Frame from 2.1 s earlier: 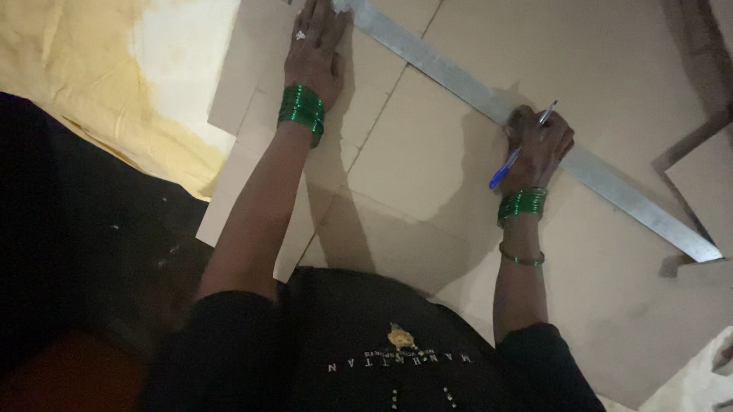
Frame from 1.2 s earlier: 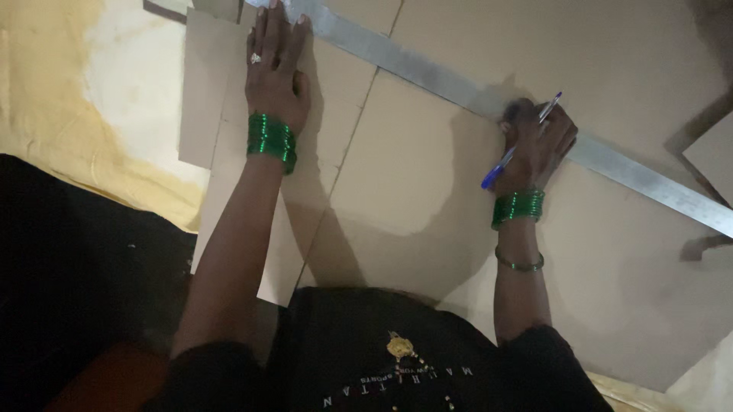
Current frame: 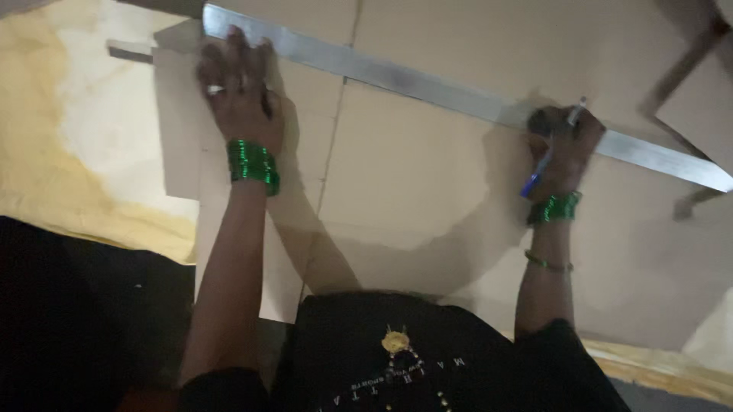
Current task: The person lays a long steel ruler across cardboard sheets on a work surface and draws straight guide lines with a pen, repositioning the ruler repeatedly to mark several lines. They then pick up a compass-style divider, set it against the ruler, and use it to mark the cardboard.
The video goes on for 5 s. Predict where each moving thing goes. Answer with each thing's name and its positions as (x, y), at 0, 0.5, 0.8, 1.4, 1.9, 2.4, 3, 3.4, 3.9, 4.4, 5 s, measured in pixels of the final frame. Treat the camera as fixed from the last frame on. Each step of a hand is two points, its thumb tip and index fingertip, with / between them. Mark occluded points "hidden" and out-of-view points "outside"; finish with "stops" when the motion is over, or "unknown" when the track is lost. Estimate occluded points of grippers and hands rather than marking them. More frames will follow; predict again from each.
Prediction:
long steel ruler: (470, 103) (486, 96) (487, 102) (476, 141) (471, 127) (465, 128) (455, 132) (444, 134) (442, 134) (444, 138) (449, 136)
blue-capped ballpoint pen: (553, 149) (550, 136) (545, 138) (541, 165) (555, 165) (563, 167) (563, 175) (569, 182) stops
left hand: (270, 93)/(258, 41) (278, 90)/(191, 71) (275, 96)/(190, 63) (274, 138)/(221, 98) (271, 128)/(239, 78) (270, 129)/(240, 78) (270, 134)/(244, 87) stops
right hand: (539, 126)/(565, 109) (542, 123)/(547, 107) (526, 125)/(537, 111) (533, 145)/(546, 132) (558, 141)/(569, 129) (554, 144)/(576, 128) (547, 156)/(577, 141) (546, 167)/(569, 151) (543, 169)/(579, 142) (548, 172)/(570, 160) (560, 160)/(569, 154)

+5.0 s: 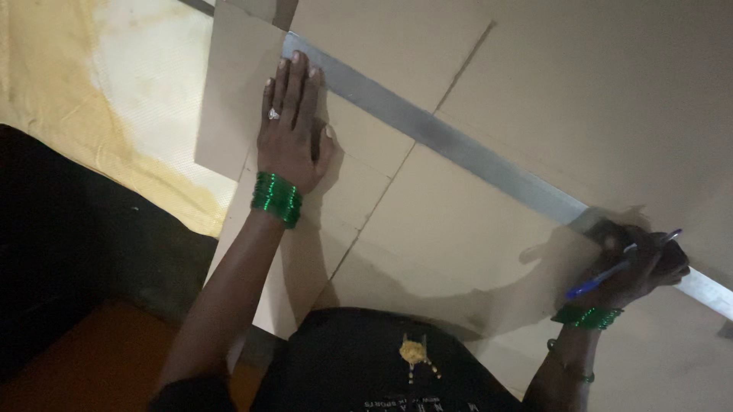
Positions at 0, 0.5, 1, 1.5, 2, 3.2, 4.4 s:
long steel ruler: (515, 182) (520, 184) (517, 184) (518, 183) (518, 186) (496, 173) (527, 197)
blue-capped ballpoint pen: (623, 264) (622, 262) (621, 263) (621, 263) (619, 262) (354, 32) (444, 88)
left hand: (324, 129)/(308, 69) (324, 130)/(306, 66) (322, 128)/(311, 68) (322, 129)/(311, 71) (321, 129)/(308, 70) (328, 125)/(312, 63) (335, 120)/(320, 56)
right hand: (621, 237)/(631, 231) (642, 241)/(631, 239) (609, 238)/(626, 234) (613, 238)/(624, 235) (613, 236)/(625, 232) (310, 36)/(318, 23) (406, 75)/(412, 68)

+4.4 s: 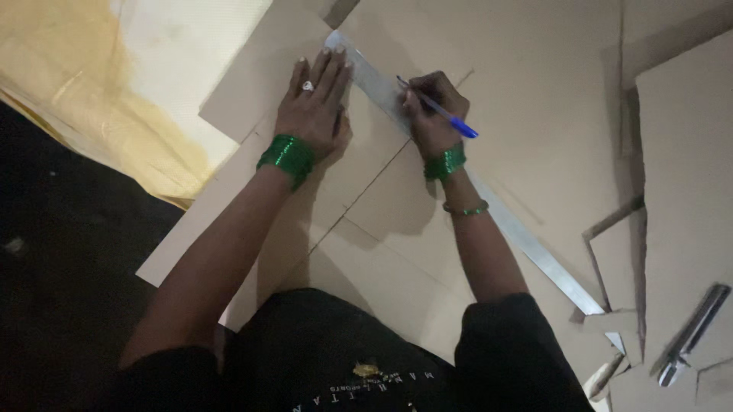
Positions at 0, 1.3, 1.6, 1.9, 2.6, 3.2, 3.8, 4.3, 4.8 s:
long steel ruler: (481, 195) (489, 187) (490, 196) (464, 218) hidden hidden hidden hidden hidden
blue-capped ballpoint pen: (438, 108) (462, 125) (446, 195) (431, 230) (123, 273) hidden hidden hidden hidden
long rectangular cardboard sheet with ruled lines: (315, 149) (315, 149) (311, 143) (237, 125) hidden hidden hidden hidden hidden
left hand: (344, 114)/(348, 61) (325, 116)/(318, 68) (200, 214)/(151, 204) (20, 205)/(4, 208) (167, 136)/(155, 88) outside outside outside outside
right hand: (413, 92)/(418, 88) (454, 96)/(457, 84) (450, 165)/(447, 151) (435, 206)/(429, 200) (63, 225)/(70, 194) outside unknown

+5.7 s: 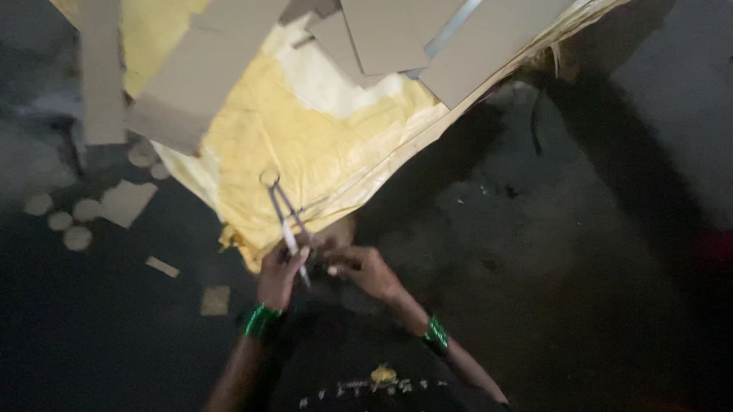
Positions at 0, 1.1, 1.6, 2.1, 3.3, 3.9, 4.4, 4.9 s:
long rectangular cardboard sheet with ruled lines: (206, 51) (374, 27) (366, 71) (371, 82) (369, 92) stops
metal compass divider with taped pen: (289, 223) outside outside outside (462, 26) (460, 20) (456, 14) (453, 5)
left hand: (305, 251)/(306, 241) (374, 91)/(350, 89) (320, 127)/(309, 117) (428, 47)/(439, 49) (423, 33)/(431, 28) (425, 33)/(434, 32) (424, 31)/(434, 28) (428, 37)/(438, 30)
right hand: (333, 269)/(327, 255) (455, 24)/(450, 23) outside (444, 25)/(441, 24) (483, 28)/(490, 33) (477, 8)/(483, 21) outside/(480, 8) outside

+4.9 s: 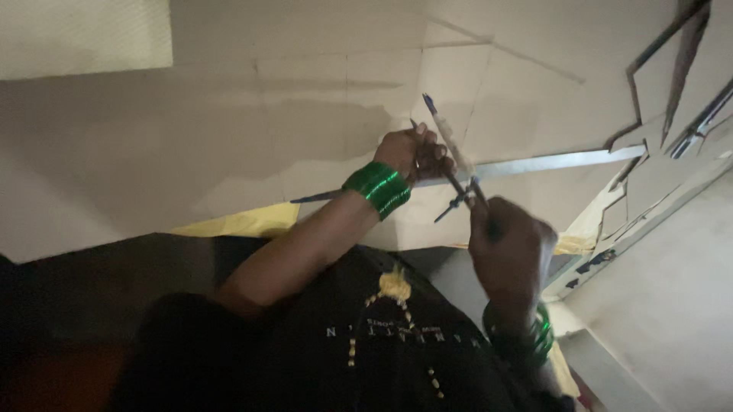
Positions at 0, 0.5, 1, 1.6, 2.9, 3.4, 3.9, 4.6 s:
long rectangular cardboard sheet with ruled lines: (252, 137) (252, 137) (252, 137) (252, 137) (222, 138) (243, 132) (232, 141) (232, 141)
metal compass divider with taped pen: (458, 172) (476, 138) (493, 150) (456, 161) (477, 126) (369, 177) (341, 198) (340, 202)
left hand: (422, 121)/(432, 139) (438, 83)/(442, 94) (421, 111)/(440, 119) (430, 125)/(443, 121) (256, 174)/(263, 155) (311, 131)/(332, 125) (313, 136)/(328, 137) (321, 136)/(326, 153)
right hand: (475, 204)/(486, 223) (506, 193)/(498, 172) (530, 172)/(529, 160) (468, 197)/(477, 183) (508, 114)/(527, 119) (400, 230)/(400, 219) (348, 256)/(348, 237) (344, 257)/(345, 242)

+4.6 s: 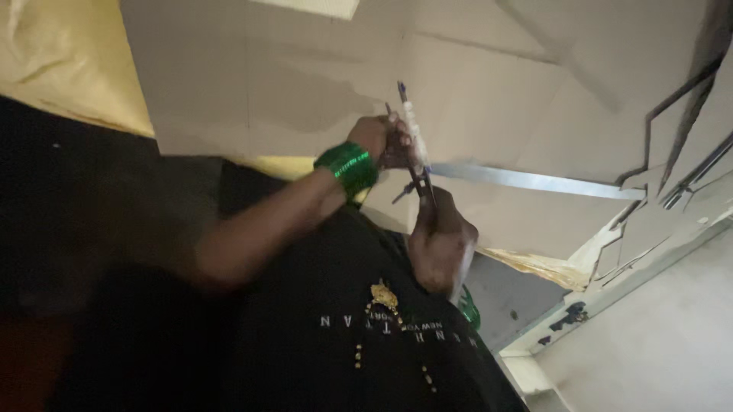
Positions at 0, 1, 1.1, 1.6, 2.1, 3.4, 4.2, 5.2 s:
long rectangular cardboard sheet with ruled lines: (349, 89) (349, 89) (349, 89) (349, 89) (349, 89) (322, 77) (341, 96) (341, 96)
metal compass divider with taped pen: (416, 162) (457, 113) (452, 112) (441, 135) (419, 131) (400, 144) (301, 168) (282, 164)
left hand: (397, 112)/(401, 126) (412, 74)/(426, 88) (413, 71)/(428, 86) (411, 86)/(415, 104) (414, 99)/(421, 95) (294, 109)/(311, 108) (274, 100)/(284, 111) (260, 100)/(277, 116)
right hand: (430, 196)/(431, 186) (479, 158)/(471, 140) (478, 155)/(463, 136) (459, 161)/(462, 149) (410, 126)/(431, 142) (428, 154)/(429, 152) (299, 220)/(305, 205) (285, 217)/(287, 201)

